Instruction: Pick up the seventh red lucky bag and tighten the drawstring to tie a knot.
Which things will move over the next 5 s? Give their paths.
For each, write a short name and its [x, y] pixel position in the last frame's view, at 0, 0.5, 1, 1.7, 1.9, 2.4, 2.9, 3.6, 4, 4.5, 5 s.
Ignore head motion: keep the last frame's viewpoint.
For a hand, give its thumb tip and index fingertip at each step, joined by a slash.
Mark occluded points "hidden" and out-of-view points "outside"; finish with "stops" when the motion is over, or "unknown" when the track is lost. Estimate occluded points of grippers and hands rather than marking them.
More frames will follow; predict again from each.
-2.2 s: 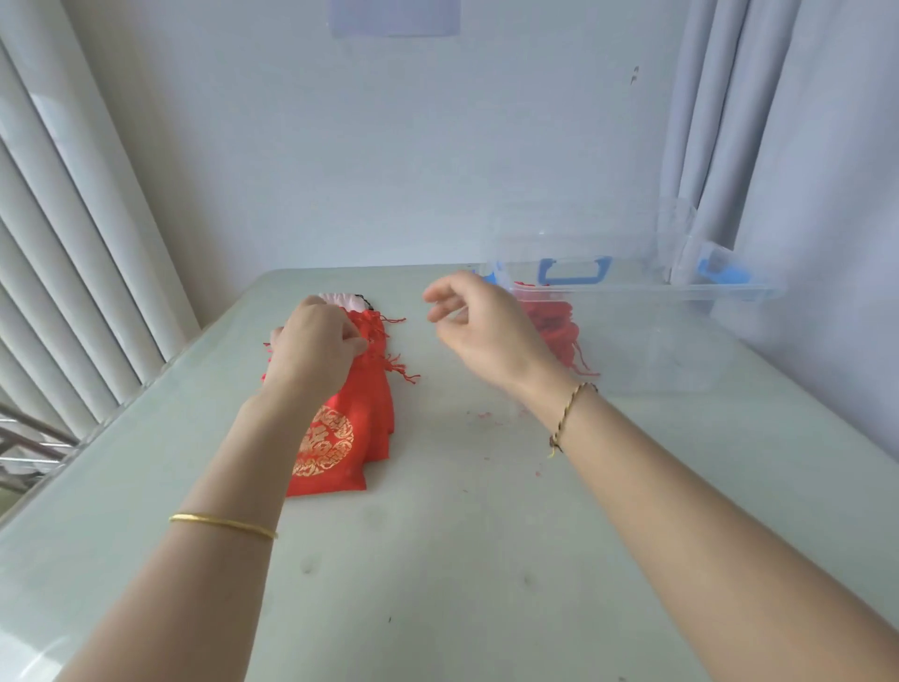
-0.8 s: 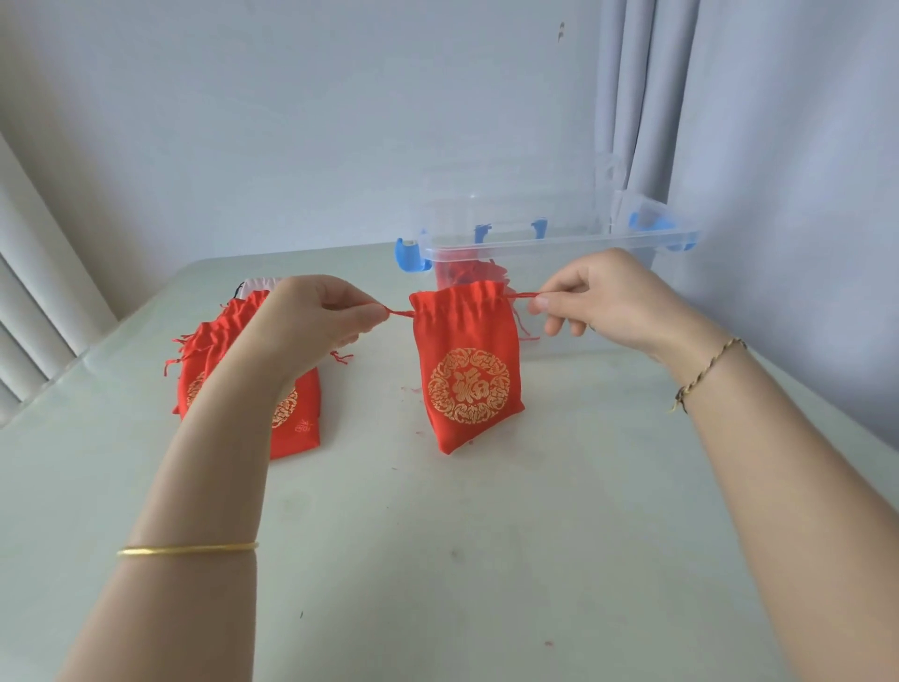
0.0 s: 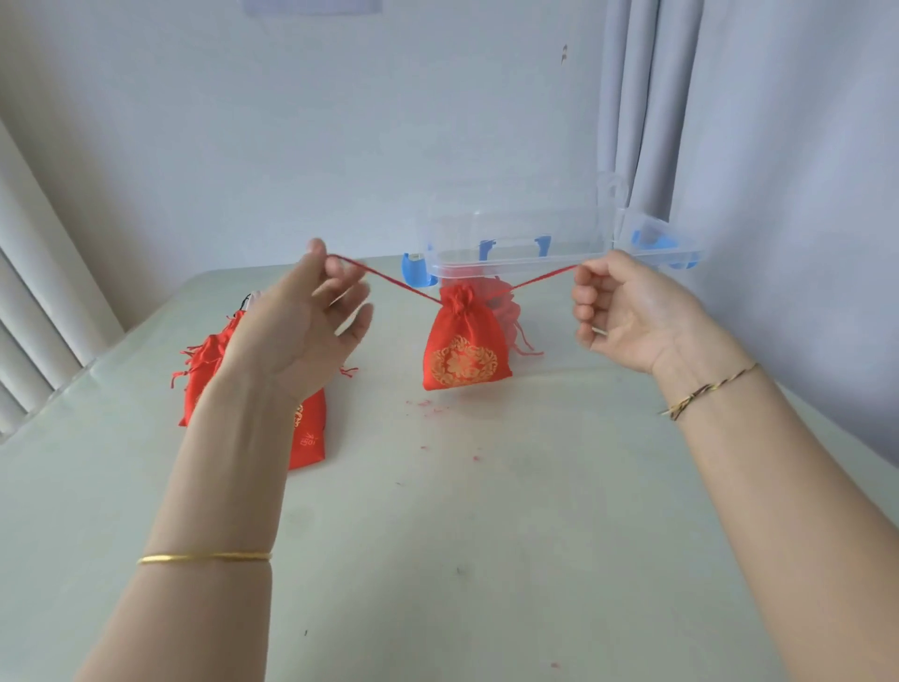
red drawstring lucky bag with gold emblem: [466, 342] [465, 394] [466, 397] [470, 400] [466, 419] [465, 409] [462, 382] [461, 409] [460, 403] [459, 398] [472, 392]
left hand: [328, 239]/[335, 275] [487, 303]/[500, 306] [471, 278]/[479, 292] [472, 293]/[509, 270] [466, 284]/[502, 249] [437, 276]/[457, 275] [372, 287]/[399, 307] [488, 315]/[481, 333] [459, 294]/[458, 302] [447, 294]/[450, 286] [460, 300]/[471, 292]
right hand: [577, 267]/[575, 276] [488, 254]/[482, 285] [480, 262]/[475, 300] [475, 296]/[457, 306] [468, 318]/[460, 316] [506, 260]/[513, 301] [531, 263]/[541, 300] [498, 236]/[485, 279] [480, 311]/[481, 303] [462, 318]/[462, 322] [470, 306]/[497, 319]

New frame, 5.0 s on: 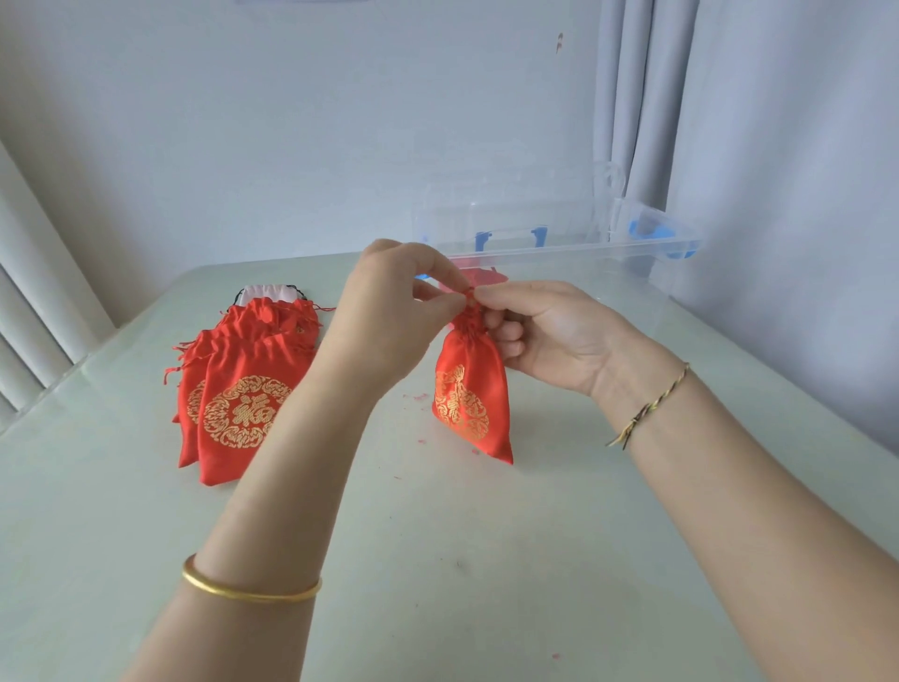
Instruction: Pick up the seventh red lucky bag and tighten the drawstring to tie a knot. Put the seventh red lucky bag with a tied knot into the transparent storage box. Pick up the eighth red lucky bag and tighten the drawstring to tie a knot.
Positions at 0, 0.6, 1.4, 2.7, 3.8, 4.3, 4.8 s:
red drawstring lucky bag with gold emblem: [471, 385] [469, 382] [495, 211] [471, 273] stops
red drawstring lucky bag with gold emblem: [247, 402] [247, 402] [247, 402] [261, 403] [447, 378] [444, 381] [441, 372]
left hand: [457, 291]/[468, 283] [431, 295]/[435, 303] [407, 275]/[416, 277] [241, 353]/[232, 334] [437, 316]/[440, 313] [401, 320]/[411, 317] [357, 285]/[376, 321]
right hand: [467, 298]/[495, 310] [500, 306]/[506, 305] [518, 150]/[521, 138] [384, 286]/[350, 280] [500, 341]/[489, 321] [535, 314]/[516, 331] [527, 287]/[543, 311]

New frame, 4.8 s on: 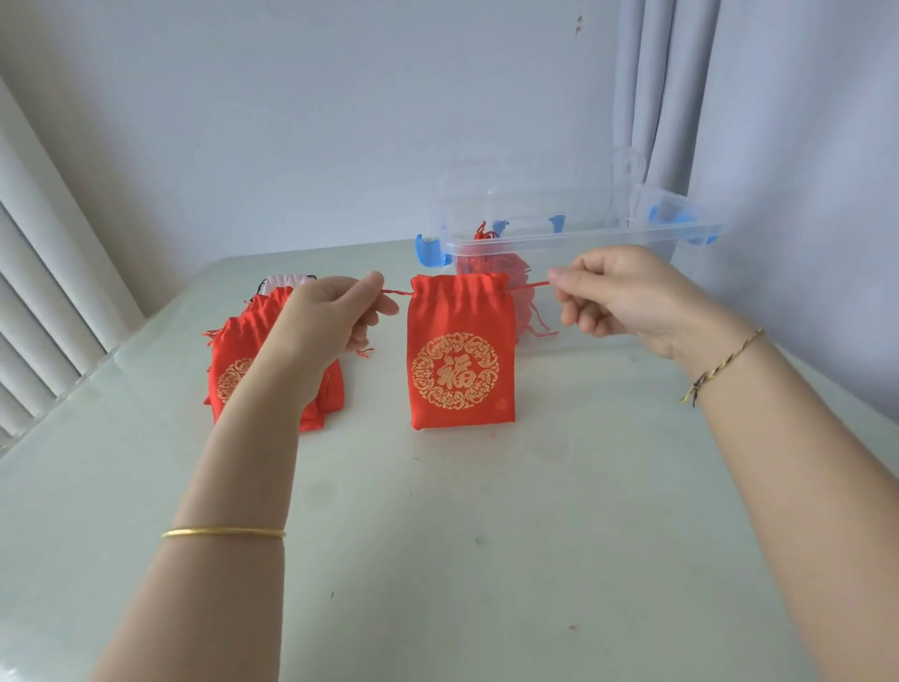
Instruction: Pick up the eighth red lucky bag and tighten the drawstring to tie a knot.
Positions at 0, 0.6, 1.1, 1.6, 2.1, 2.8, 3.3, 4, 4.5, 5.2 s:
red drawstring lucky bag with gold emblem: [462, 352] [441, 343] [449, 381] [446, 366] [468, 362] [459, 393] [470, 368] [455, 365] [447, 387] [439, 387]
left hand: [378, 271]/[396, 307] [336, 211]/[359, 241] [497, 281]/[488, 300] [456, 257]/[475, 258] [479, 283]/[502, 256] [459, 259]/[489, 214] [426, 252]/[452, 266] [405, 240]/[412, 271] [491, 290]/[488, 309] [458, 271]/[462, 280]
right hand: [545, 272]/[561, 297] [571, 222]/[576, 245] [489, 212]/[477, 246] [485, 266]/[499, 298] [496, 275]/[476, 281] [473, 280]/[465, 291] [521, 232]/[534, 277] [531, 251]/[543, 285] [503, 223]/[490, 266] [451, 302]/[469, 284]

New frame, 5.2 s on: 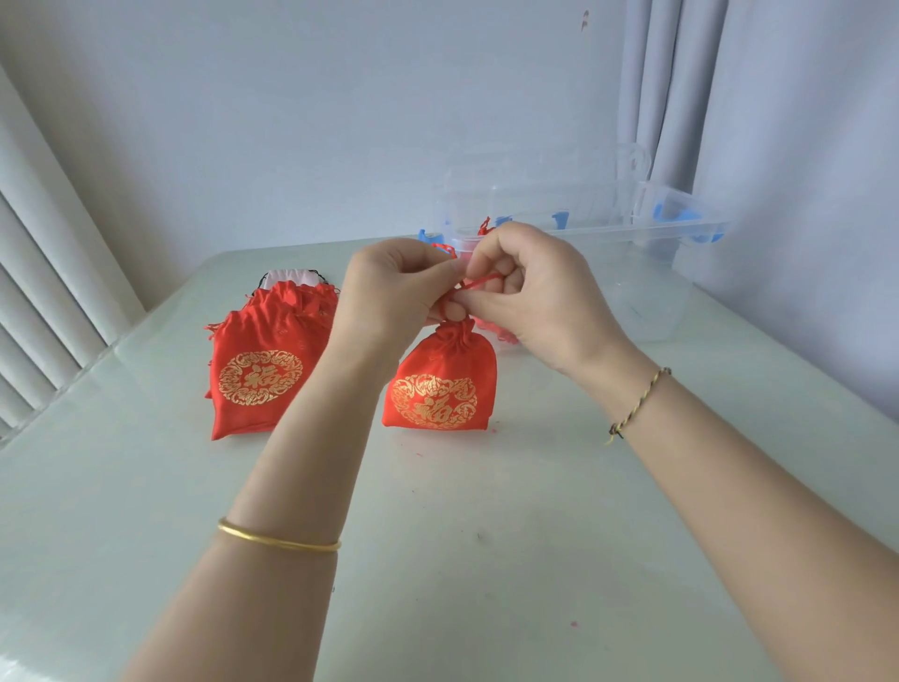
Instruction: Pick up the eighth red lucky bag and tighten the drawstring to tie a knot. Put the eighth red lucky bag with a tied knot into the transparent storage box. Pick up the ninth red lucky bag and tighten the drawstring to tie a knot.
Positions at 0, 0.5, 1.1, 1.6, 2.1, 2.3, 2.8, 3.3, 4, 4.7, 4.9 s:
red drawstring lucky bag with gold emblem: [442, 382] [450, 364] [468, 375] [488, 356] [485, 349] [503, 200] [489, 237] stops
red drawstring lucky bag with gold emblem: [260, 370] [260, 370] [260, 370] [260, 370] [260, 370] [260, 370] [260, 370] [260, 370] [254, 367] [441, 327] [502, 359]
left hand: [461, 265]/[466, 275] [426, 246]/[428, 236] [474, 277]/[473, 268] [431, 269]/[440, 274] [455, 254]/[462, 259] [415, 209]/[421, 212] [389, 232]/[390, 223] [304, 269]/[313, 251] [251, 317]/[243, 303] [423, 273]/[426, 250] [457, 307]/[459, 270]
right hand: [455, 298]/[473, 279] [464, 292]/[471, 301] [470, 280]/[494, 284] [501, 297]/[508, 298] [495, 316]/[492, 317] [535, 175]/[527, 148] [514, 212]/[477, 240] [512, 192]/[496, 197] [385, 303]/[361, 298] [466, 288]/[474, 304] [512, 308]/[507, 313]

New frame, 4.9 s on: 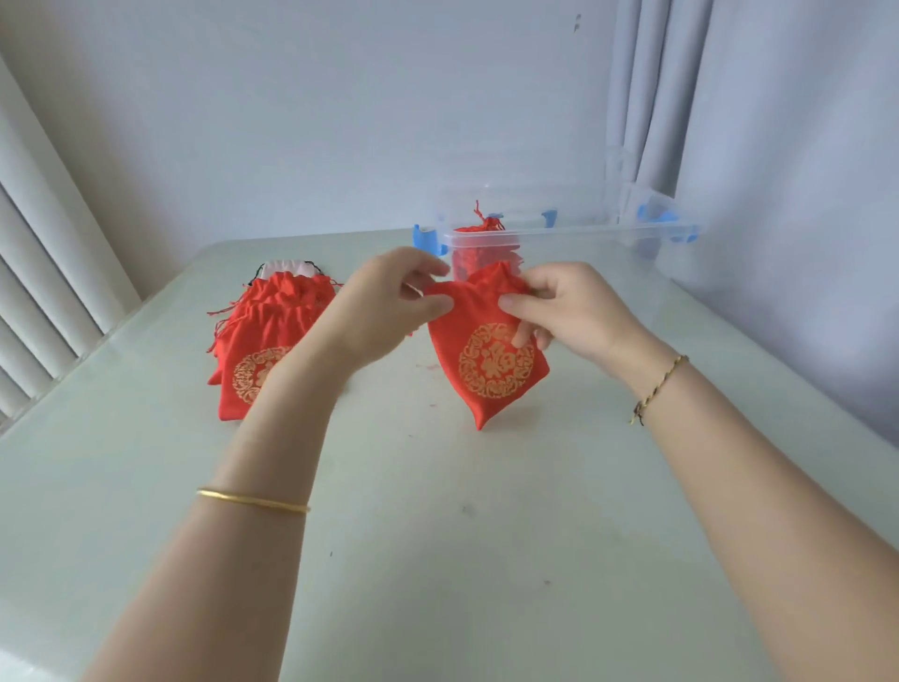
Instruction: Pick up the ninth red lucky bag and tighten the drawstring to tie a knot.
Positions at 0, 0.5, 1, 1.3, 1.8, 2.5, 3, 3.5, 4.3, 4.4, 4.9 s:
red drawstring lucky bag with gold emblem: [487, 346] [480, 342] [485, 344] [486, 339] [464, 301] [482, 367] [483, 353] [485, 355] [481, 362] [482, 361] [473, 360]
left hand: [448, 299]/[451, 265] [440, 286]/[456, 252] [407, 298]/[419, 296] [392, 281]/[404, 275] [340, 255]/[336, 260] [509, 267]/[519, 284] [480, 245]/[502, 250] [480, 258]/[520, 227] [420, 219]/[455, 246] [407, 224]/[445, 260] [398, 219]/[411, 258]
right hand: [499, 301]/[495, 305] [539, 299]/[546, 313] [566, 283]/[568, 296] [569, 260]/[567, 287] [595, 264]/[606, 265] [517, 194]/[503, 230] [498, 242]/[504, 284] [489, 257]/[470, 272] [533, 211]/[540, 256] [534, 215]/[545, 257] [526, 252]/[539, 278]

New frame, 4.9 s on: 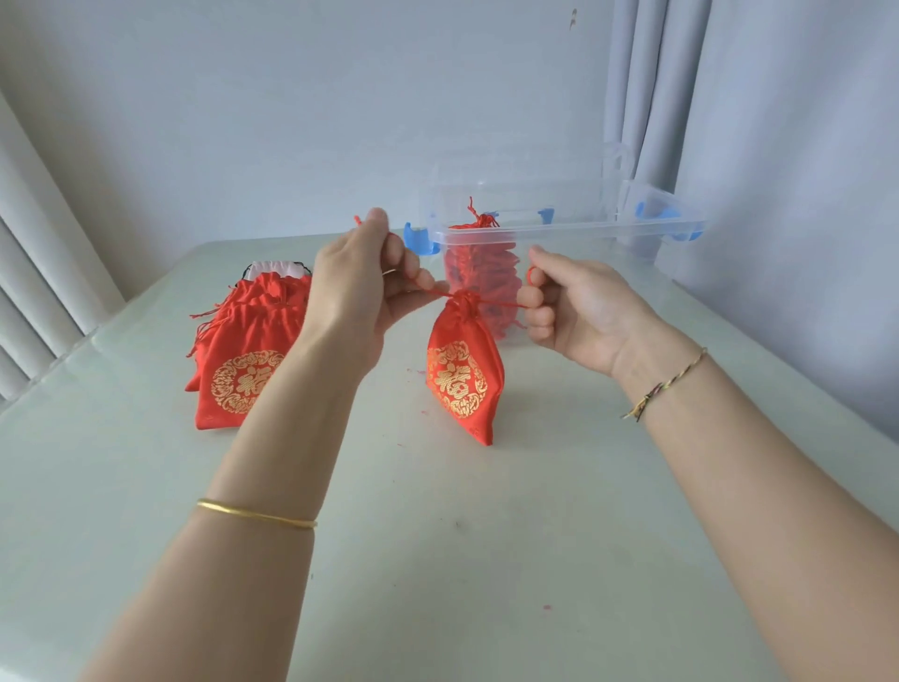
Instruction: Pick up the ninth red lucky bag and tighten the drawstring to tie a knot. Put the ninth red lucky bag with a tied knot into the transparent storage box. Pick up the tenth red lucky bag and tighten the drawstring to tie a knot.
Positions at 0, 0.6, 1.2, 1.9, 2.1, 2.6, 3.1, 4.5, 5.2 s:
red drawstring lucky bag with gold emblem: [465, 366] [468, 377] [459, 377] [463, 363] [463, 361] [462, 342] [475, 354] hidden [466, 224]
left hand: [386, 214]/[399, 255] [495, 277]/[486, 299] [459, 258]/[463, 270] [486, 272]/[483, 259] [475, 275]/[484, 261] [424, 252]/[427, 258] [454, 267]/[461, 274] [255, 328]/[245, 310] [266, 348]/[228, 334]
right hand: [522, 249]/[537, 277] [516, 213]/[492, 251] [458, 295]/[461, 279] [475, 282]/[498, 292] [475, 279]/[489, 287] [506, 275]/[516, 274] [471, 314]/[472, 300] [426, 210]/[374, 202] [396, 341]/[373, 321]

